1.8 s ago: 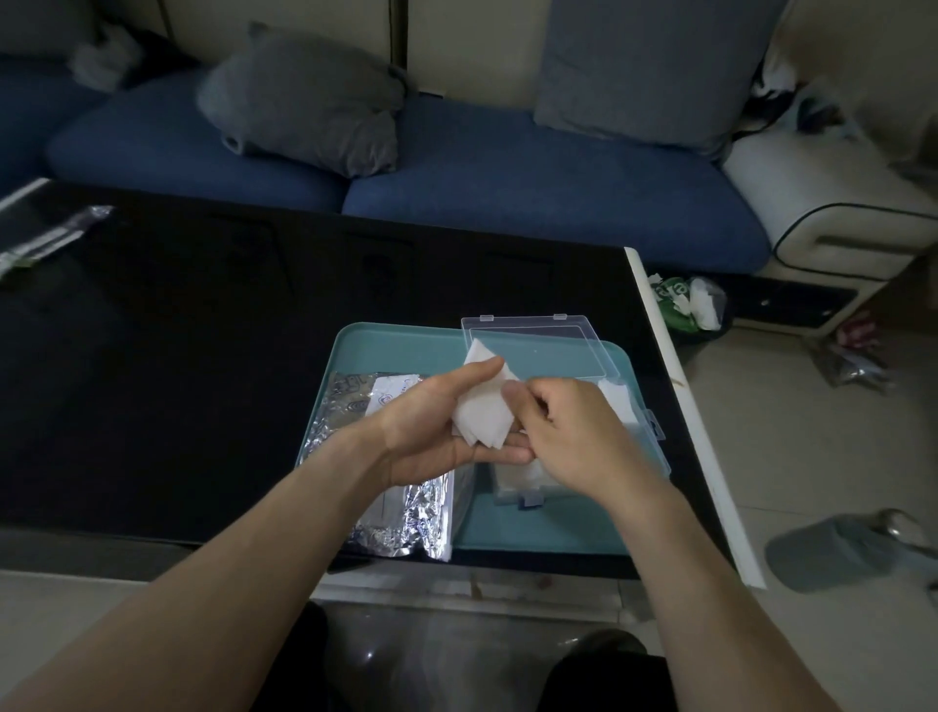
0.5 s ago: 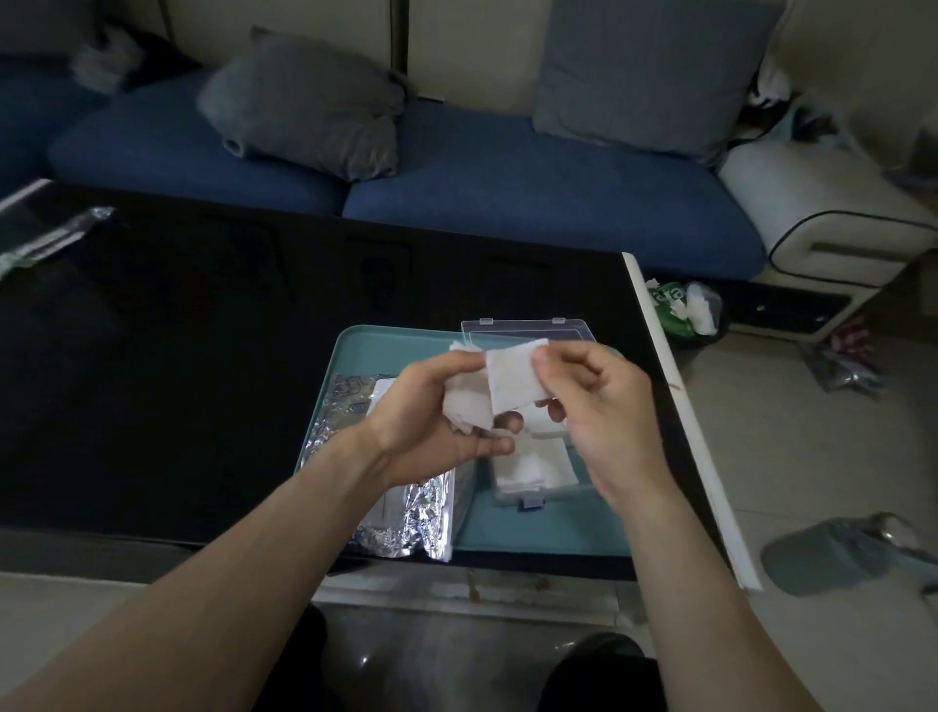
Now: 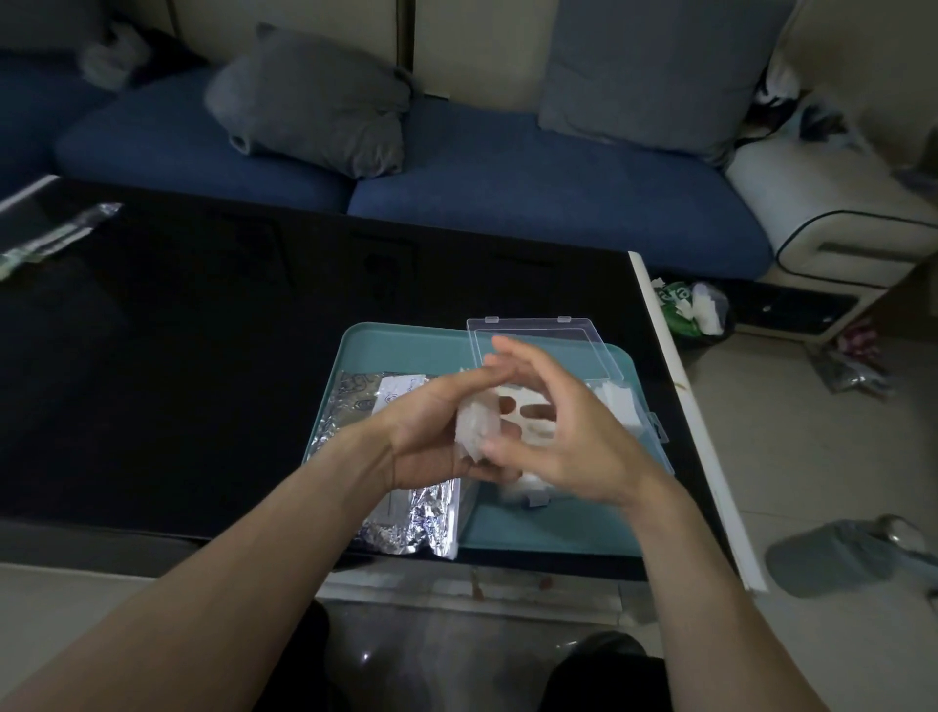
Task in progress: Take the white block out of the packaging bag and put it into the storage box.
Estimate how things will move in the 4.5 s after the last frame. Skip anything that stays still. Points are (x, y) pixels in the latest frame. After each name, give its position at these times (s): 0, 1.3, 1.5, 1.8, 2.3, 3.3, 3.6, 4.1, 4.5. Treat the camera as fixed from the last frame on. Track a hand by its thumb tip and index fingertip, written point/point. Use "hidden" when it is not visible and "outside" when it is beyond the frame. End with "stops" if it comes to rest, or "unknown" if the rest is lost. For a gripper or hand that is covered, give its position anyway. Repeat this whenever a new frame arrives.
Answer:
stack of white square pads: (478, 423) (493, 434) (495, 431) (494, 429) (492, 424) (561, 419) (570, 462) (560, 457) (555, 457)
left hand: (526, 375)/(537, 404) (546, 399)/(553, 411) (543, 402)/(554, 415) (546, 413)/(549, 416) (541, 426)/(537, 422) (524, 409)/(522, 438) (527, 438)/(533, 430) (529, 460)/(521, 457) (529, 459)/(516, 463)
right hand: (478, 439)/(491, 343) (464, 498)/(473, 389) (474, 474)/(472, 397) (470, 477)/(476, 389) (476, 503)/(490, 372) (564, 406)/(572, 381) (566, 446)/(570, 434) (565, 454)/(577, 441) (558, 454)/(566, 427)

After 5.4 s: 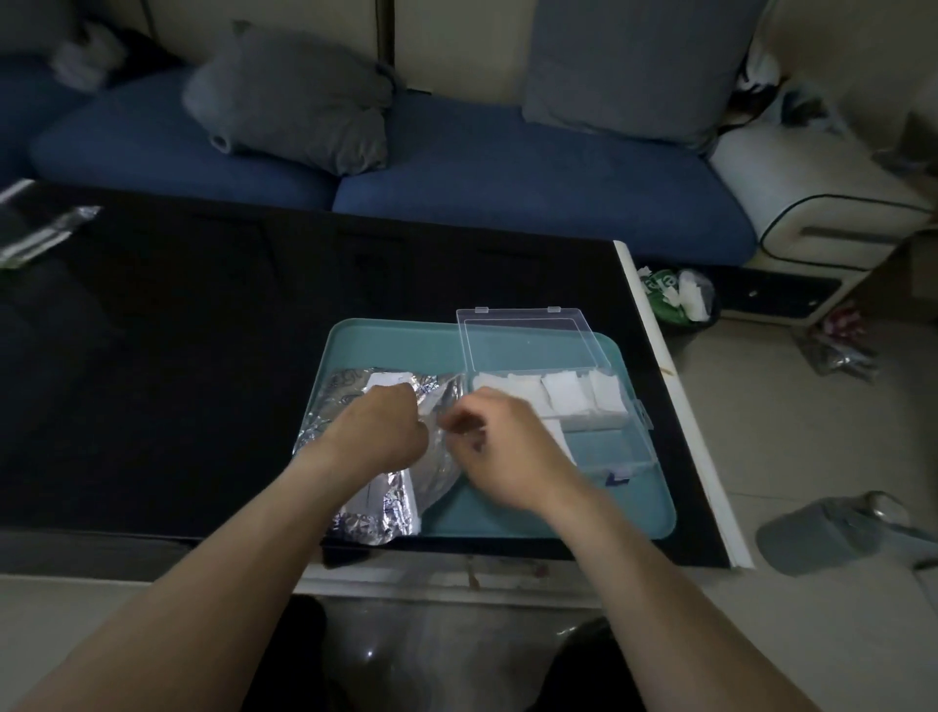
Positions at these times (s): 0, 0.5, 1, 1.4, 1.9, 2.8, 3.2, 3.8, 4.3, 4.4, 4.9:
silver foil packaging bag: (384, 473) (360, 452) (354, 465) (359, 467) (352, 475) (378, 479) stops
stack of white square pads: hidden hidden hidden (404, 427) (393, 424) (477, 375) (486, 374) (475, 401) (477, 402) (467, 390) (471, 398)
left hand: (414, 416)/(402, 409) (349, 404)/(346, 412) (389, 410)/(375, 377) (376, 385)/(374, 408) (372, 397)/(373, 415) (461, 376)/(483, 378) (452, 373)/(467, 365) (476, 402)/(483, 387) (459, 403)/(468, 397) (454, 390)/(460, 384) (459, 372)/(472, 370)
right hand: (454, 432)/(441, 422) (374, 480)/(398, 403) (389, 474)/(394, 440) (387, 461)/(409, 397) (404, 447)/(375, 445) (503, 399)/(470, 357) (518, 352)/(537, 333) (480, 365)/(494, 346) (556, 319)/(549, 318) (554, 320)/(547, 323) (482, 351)/(482, 372)

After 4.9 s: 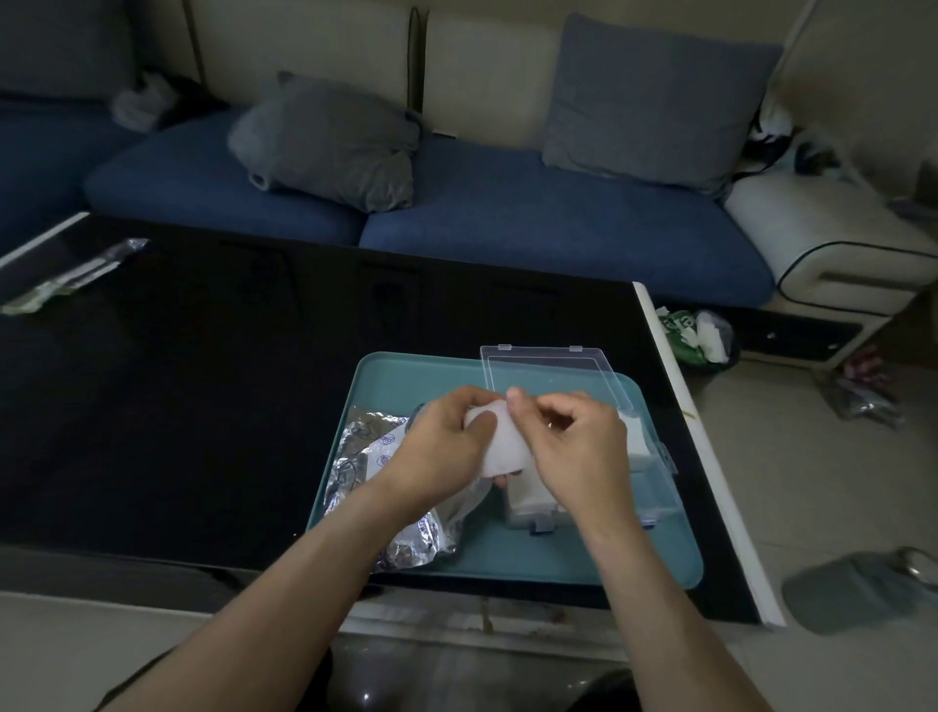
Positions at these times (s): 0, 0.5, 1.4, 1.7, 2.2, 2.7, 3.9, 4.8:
stack of white square pads: (500, 437) (506, 425) (495, 443) (490, 461) (523, 460) (519, 490) (582, 481) (600, 491)
left hand: (488, 412)/(500, 409) (466, 411)/(487, 398) (533, 434)/(537, 422) (538, 454)/(536, 444) (559, 478)/(567, 467) (562, 465)/(552, 468) (540, 471)/(543, 469) (552, 504)/(554, 476)
right hand: (512, 392)/(512, 412) (561, 403)/(559, 394) (477, 480)/(488, 387) (462, 506)/(473, 421) (481, 499)/(496, 425) (539, 500)/(525, 422) (585, 463)/(583, 457) (612, 486)/(636, 473)

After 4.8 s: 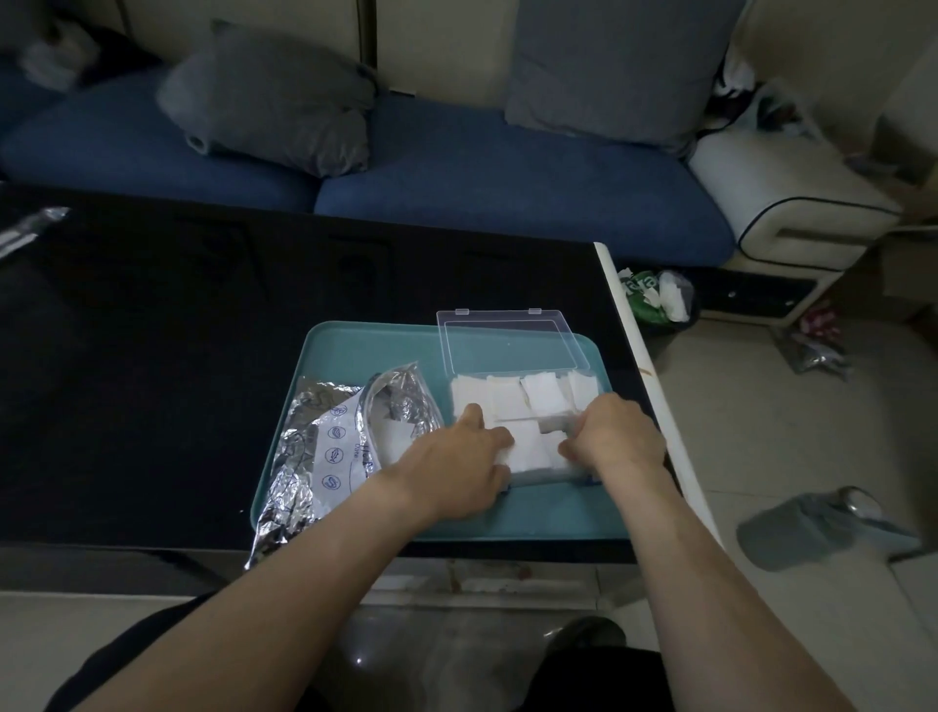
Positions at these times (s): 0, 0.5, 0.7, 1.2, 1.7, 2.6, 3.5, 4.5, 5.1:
silver foil packaging bag: (347, 455) (347, 455) (360, 471) (327, 468) (327, 463) (303, 432) stops
stack of white square pads: hidden hidden hidden (382, 447) (383, 444) (468, 362) (466, 365) (470, 365) (467, 388)
left hand: (504, 465)/(509, 437) (422, 349)/(423, 356) (403, 399)/(365, 360) (335, 433)/(356, 406) (353, 413)/(349, 405) (460, 394)/(465, 346) (444, 360)/(452, 354) (455, 362)/(467, 351) (454, 372)/(463, 375)
right hand: (568, 444)/(591, 431) (567, 459)/(599, 434) (509, 384)/(516, 380) (368, 484)/(392, 432) (378, 436)/(386, 421) (475, 368)/(480, 371) (518, 349)/(520, 351) (498, 348)/(503, 336) (488, 387)/(499, 377)

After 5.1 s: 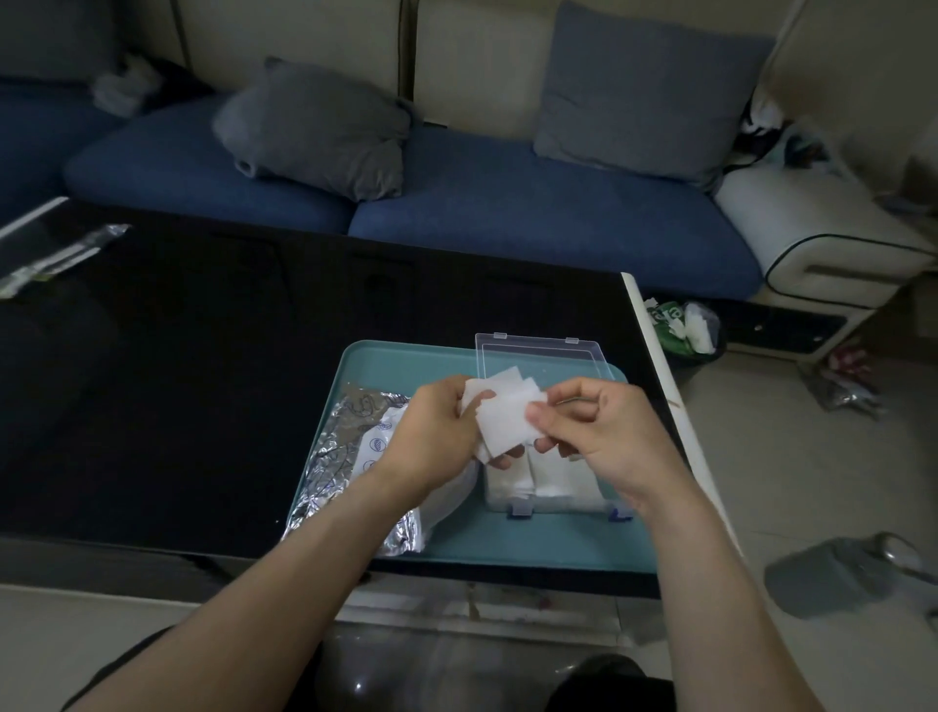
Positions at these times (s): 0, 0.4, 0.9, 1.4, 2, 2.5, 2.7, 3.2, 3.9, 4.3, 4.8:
stack of white square pads: (504, 413) (504, 411) (490, 405) (504, 387) (501, 390) (505, 397) (510, 402) (485, 445) (498, 446) (507, 441) (514, 464)
left hand: (492, 397)/(500, 400) (480, 377)/(505, 398) (462, 372)/(490, 395) (465, 379)/(484, 382) (472, 375)/(499, 381) (482, 373)/(514, 374) (491, 377)/(516, 390) (531, 419)/(537, 428) (543, 438)/(545, 435) (544, 459)/(552, 453) (541, 495)/(531, 497)
right hand: (525, 413)/(536, 403) (531, 398)/(537, 389) (496, 408)/(513, 399) (524, 385)/(536, 385) (521, 382)/(533, 376) (518, 395)/(530, 379) (525, 392)/(532, 380) (484, 475)/(499, 374) (466, 484)/(478, 388) (479, 478)/(472, 409) (522, 502)/(504, 448)

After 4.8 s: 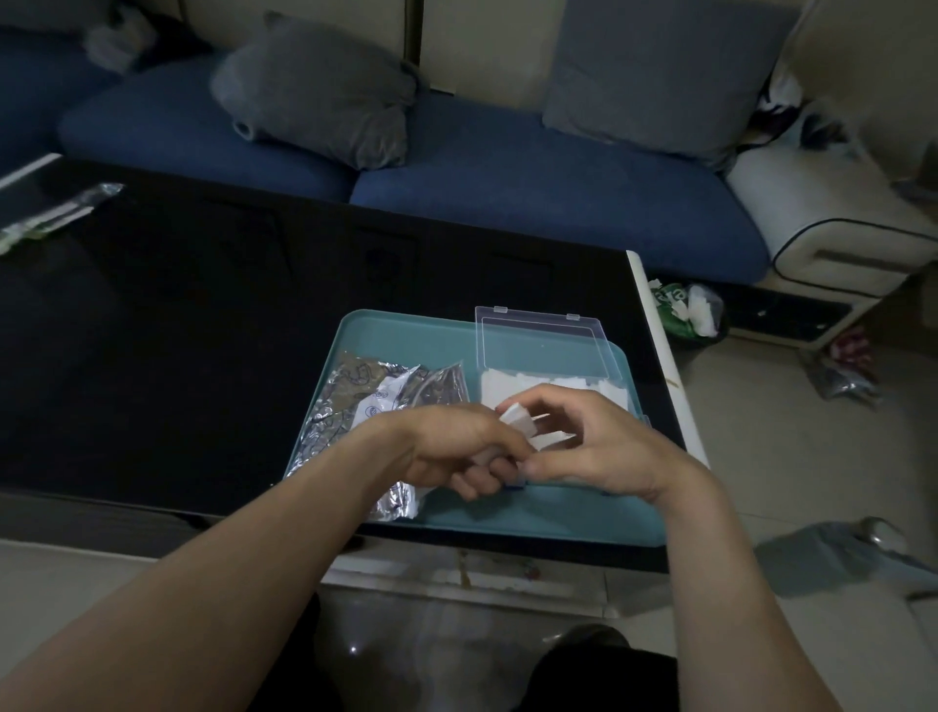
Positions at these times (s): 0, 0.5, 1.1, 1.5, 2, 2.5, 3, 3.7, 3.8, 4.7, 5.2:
silver foil packaging bag: (374, 411) (374, 411) (374, 411) (374, 411) (393, 457) (360, 440) (350, 437) (350, 444) (357, 445) (353, 447) (322, 438)
stack of white square pads: (510, 433) (591, 373) (579, 451) stops
stack of white square pads: hidden hidden hidden hidden hidden (397, 448) (405, 429) (441, 410) (437, 418) (416, 412) (455, 368)
left hand: (536, 464)/(525, 466) (547, 444)/(575, 465) (529, 468)/(549, 443) (527, 459)/(547, 436) (421, 404)/(393, 369) (358, 407)/(363, 404) (349, 399)/(355, 408) (371, 401)/(375, 385) (388, 405)/(386, 393) (379, 406)/(384, 402) (407, 392)/(378, 344)
right hand: (517, 471)/(500, 418) (607, 389)/(598, 374) (589, 442)/(587, 428) (579, 468)/(580, 449) (454, 403)/(461, 390) (386, 482)/(396, 438) (378, 448)/(390, 427) (436, 418)/(452, 410) (416, 442)/(444, 403) (415, 416)/(409, 389) (460, 379)/(459, 383)

